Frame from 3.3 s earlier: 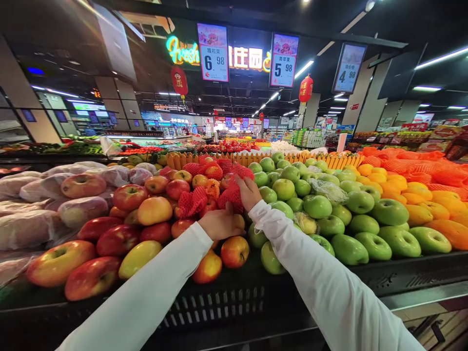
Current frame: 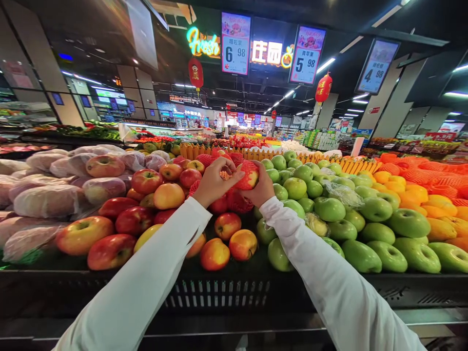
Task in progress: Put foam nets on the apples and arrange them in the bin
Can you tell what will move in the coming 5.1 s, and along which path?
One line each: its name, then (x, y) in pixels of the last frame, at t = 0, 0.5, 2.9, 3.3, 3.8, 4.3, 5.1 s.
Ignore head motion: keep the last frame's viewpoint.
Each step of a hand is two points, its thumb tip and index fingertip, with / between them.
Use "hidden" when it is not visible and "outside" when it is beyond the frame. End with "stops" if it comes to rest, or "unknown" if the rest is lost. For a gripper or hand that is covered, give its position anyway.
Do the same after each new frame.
red-yellow apple: (246, 175) (244, 178) hidden (239, 192) (241, 197) stops
red foam net: (244, 176) (242, 179) hidden (236, 192) (237, 198) stops
pale yellow-red apple: hidden hidden (216, 180) (216, 179) (237, 174) (242, 175) (242, 181)
left hand: (244, 173)/(236, 173) (244, 174)/(233, 167) (222, 177)/(202, 171) (223, 177)/(203, 172) (234, 172)/(232, 166) (210, 177)/(204, 176) unknown

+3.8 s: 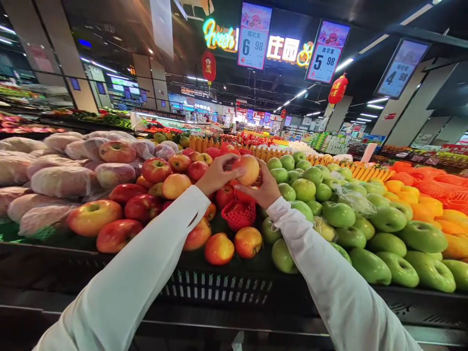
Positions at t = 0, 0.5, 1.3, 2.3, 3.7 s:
left hand: (245, 168)/(242, 162) (219, 171)/(212, 169) unknown
right hand: (234, 187)/(251, 159) (241, 179)/(255, 168) (251, 166)/(255, 187) (251, 169)/(258, 187) (256, 164)/(255, 172)

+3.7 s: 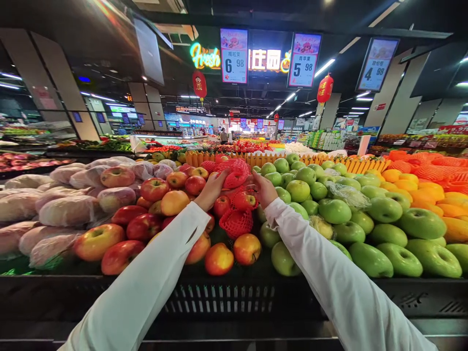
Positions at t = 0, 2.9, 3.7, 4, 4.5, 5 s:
pale yellow-red apple: (235, 175) (246, 182) (256, 180) stops
red foam net: (233, 173) (242, 182) (255, 179) stops
left hand: (234, 169)/(235, 174) (248, 198)/(244, 171) (226, 195)/(234, 182) (227, 210)/(231, 196) (224, 211)/(230, 195) (225, 206)/(228, 181)
right hand: (247, 171)/(247, 179) (253, 164)/(239, 175) (247, 173)/(258, 174) stops

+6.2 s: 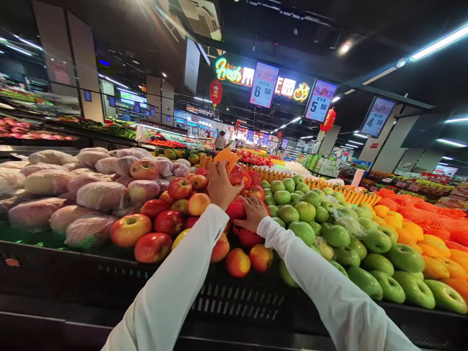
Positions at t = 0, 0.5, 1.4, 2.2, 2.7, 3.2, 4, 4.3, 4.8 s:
dark red apple: (234, 175) (249, 181) (259, 198) (250, 195) (249, 186) (250, 182) (256, 192) (254, 192) (259, 194)
orange foam net: (226, 159) (245, 165) (272, 194) (261, 198) (259, 204) (262, 201) (268, 196) (261, 192) (261, 194)
left hand: (240, 181)/(228, 162) (250, 189)/(245, 170) (262, 211)/(265, 183) (254, 206)/(251, 186) (255, 182)/(251, 181) (251, 178)/(251, 178) (265, 202)/(261, 184) (260, 192)/(257, 181) (262, 196)/(260, 185)
right hand: (233, 221)/(239, 197) (257, 196)/(256, 193) (272, 195)/(277, 203) (266, 196)/(267, 207) (256, 207)/(264, 208) unknown

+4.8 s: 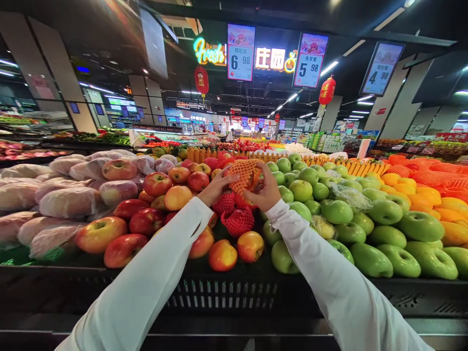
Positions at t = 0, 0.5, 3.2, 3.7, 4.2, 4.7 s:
dark red apple: (238, 176) (239, 175) (253, 176) (255, 176) (247, 180) (230, 175)
orange foam net: (242, 176) (242, 175) (255, 177) (254, 176) (249, 180) (232, 175)
left hand: (241, 178)/(243, 167) (235, 171)/(240, 167) (251, 186)/(242, 181) (247, 178)/(239, 175) (246, 195)/(248, 168) (239, 187)/(223, 169)
right hand: (240, 189)/(250, 164) (238, 189)/(249, 163) (257, 170)/(255, 169) (259, 166)/(254, 167) (260, 167)/(253, 173) (263, 162)/(259, 165)

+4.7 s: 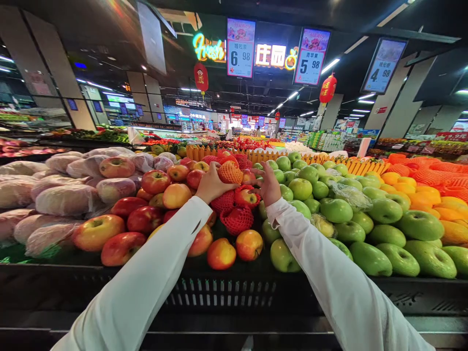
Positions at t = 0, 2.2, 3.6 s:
right hand: (262, 161)/(259, 163) (232, 202)/(235, 198) (240, 178)/(233, 181)

